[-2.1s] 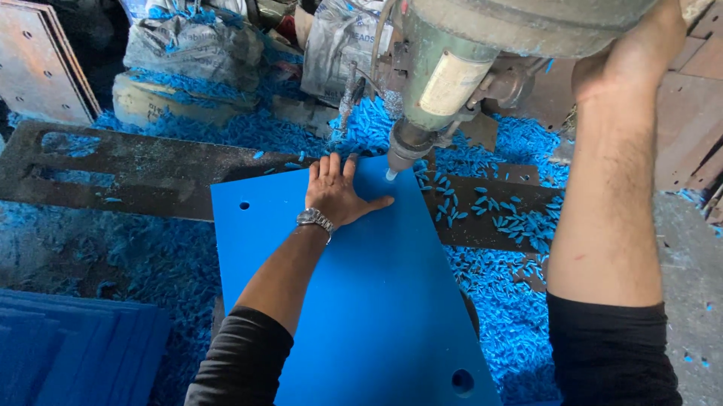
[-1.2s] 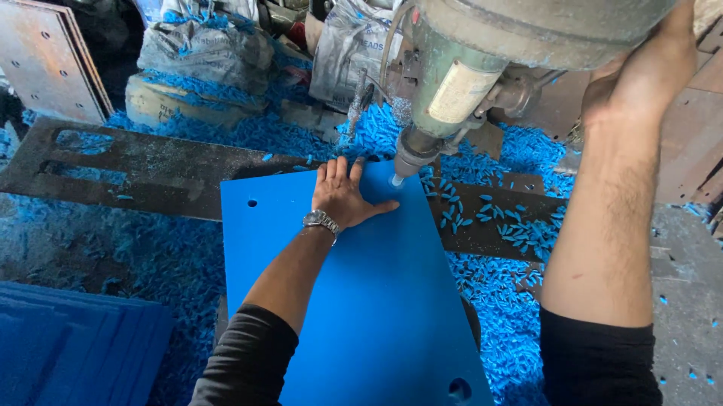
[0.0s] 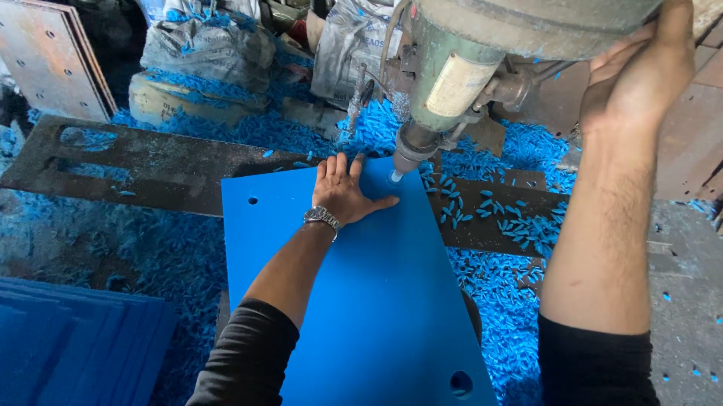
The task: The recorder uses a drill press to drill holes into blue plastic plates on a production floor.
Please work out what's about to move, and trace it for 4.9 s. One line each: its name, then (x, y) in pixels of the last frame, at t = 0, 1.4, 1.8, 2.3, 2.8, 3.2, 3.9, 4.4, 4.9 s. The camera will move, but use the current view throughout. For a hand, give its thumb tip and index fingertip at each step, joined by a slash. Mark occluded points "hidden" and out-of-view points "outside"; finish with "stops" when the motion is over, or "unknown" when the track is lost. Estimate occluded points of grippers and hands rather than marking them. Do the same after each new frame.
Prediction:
right hand: (681, 4)/(652, 32) (690, 17)/(647, 32) (688, 23)/(652, 38) (685, 36)/(643, 55) (684, 45)/(641, 67) (686, 45)/(642, 64) (684, 62)/(637, 84) (678, 71)/(637, 92) (674, 73)/(635, 96)

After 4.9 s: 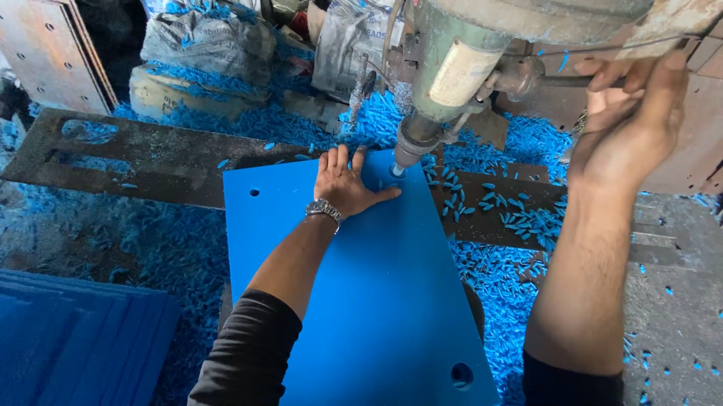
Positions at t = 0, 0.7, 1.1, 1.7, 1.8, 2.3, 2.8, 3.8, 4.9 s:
spoked metal drill press feed handle: (548, 80) (550, 85) (545, 87) (546, 88) (546, 91) (546, 88) (545, 89) (541, 94) (539, 99)
right hand: (681, 61)/(641, 86) (678, 75)/(639, 97) (672, 84)/(635, 97) (671, 96)/(627, 114) (672, 95)/(629, 112) (667, 103)/(625, 121) (663, 108)/(620, 126) (656, 117)/(610, 133) (645, 127)/(604, 144)

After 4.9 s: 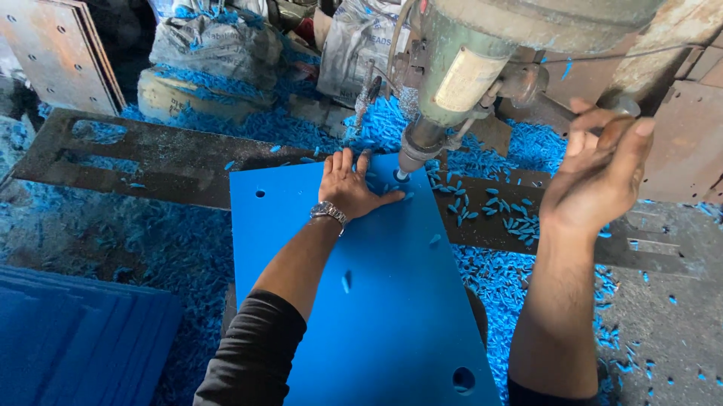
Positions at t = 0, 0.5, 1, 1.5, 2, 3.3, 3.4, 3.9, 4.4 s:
spoked metal drill press feed handle: (543, 104) (540, 103) (540, 107) (538, 103) (535, 98) (532, 79) (531, 81) (533, 91) (533, 91)
left hand: (401, 196)/(364, 152) (400, 196)/(363, 153) (400, 197)/(364, 152) (400, 195)/(363, 149) (399, 195)/(361, 150) (401, 199)/(365, 152) (401, 199)/(365, 153) (399, 196)/(363, 155) (447, 235)/(418, 191)
right hand: (649, 131)/(608, 148) (645, 130)/(606, 152) (639, 141)/(601, 158) (641, 146)/(601, 160) (632, 154)/(593, 166) (629, 31)/(603, 10) (577, 48)/(549, 48) (516, 283)/(500, 295) (476, 392)/(473, 362)

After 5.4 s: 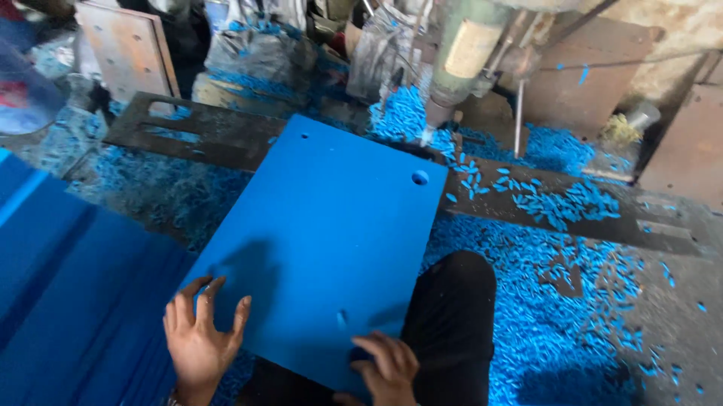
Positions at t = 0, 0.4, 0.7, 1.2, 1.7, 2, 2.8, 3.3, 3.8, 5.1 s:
blue plastic plate with corner holes: (322, 248) (292, 254) (297, 260) (323, 290) (335, 270) (342, 253) (343, 250) (345, 254) stops
spoked metal drill press feed handle: (525, 63) (525, 63) (525, 63) (525, 63) (525, 63) (525, 63) (525, 63) (525, 63) (527, 65) (530, 82)
left hand: (246, 300)/(220, 279) (215, 298)/(156, 295) (190, 305)/(150, 303) (190, 295)/(178, 281) (201, 259)/(202, 257) (205, 234)/(211, 246) (310, 191)/(308, 185) (408, 172)/(383, 140) (415, 177)/(386, 135) (413, 182)/(388, 141)
right hand: (334, 395)/(357, 377) (397, 231)/(414, 208) (395, 252)/(413, 226) (434, 364)/(449, 317) (445, 339)/(463, 293) (446, 329)/(464, 286) (444, 326)/(463, 284) (570, 169)/(580, 148) (701, 2)/(646, 36) (498, 152)/(491, 154)

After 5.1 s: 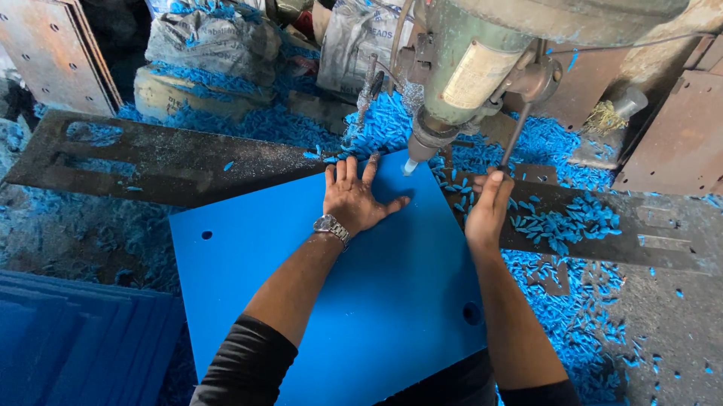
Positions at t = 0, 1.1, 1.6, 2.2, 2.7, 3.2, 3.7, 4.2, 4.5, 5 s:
spoked metal drill press feed handle: (535, 92) hidden (540, 78) (541, 74) (540, 73) (543, 72) (541, 72) (543, 71) stops

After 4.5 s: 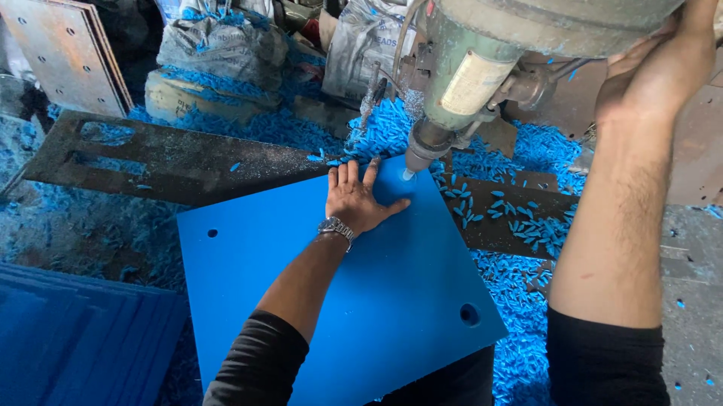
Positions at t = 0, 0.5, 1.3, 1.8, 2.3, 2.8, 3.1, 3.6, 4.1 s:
right hand: outside outside/(676, 21) (710, 6)/(671, 27) (711, 13)/(670, 33) (714, 21)/(674, 36) (708, 37)/(670, 60) (709, 43)/(668, 63) (707, 53)/(664, 76) (705, 60)/(659, 81)

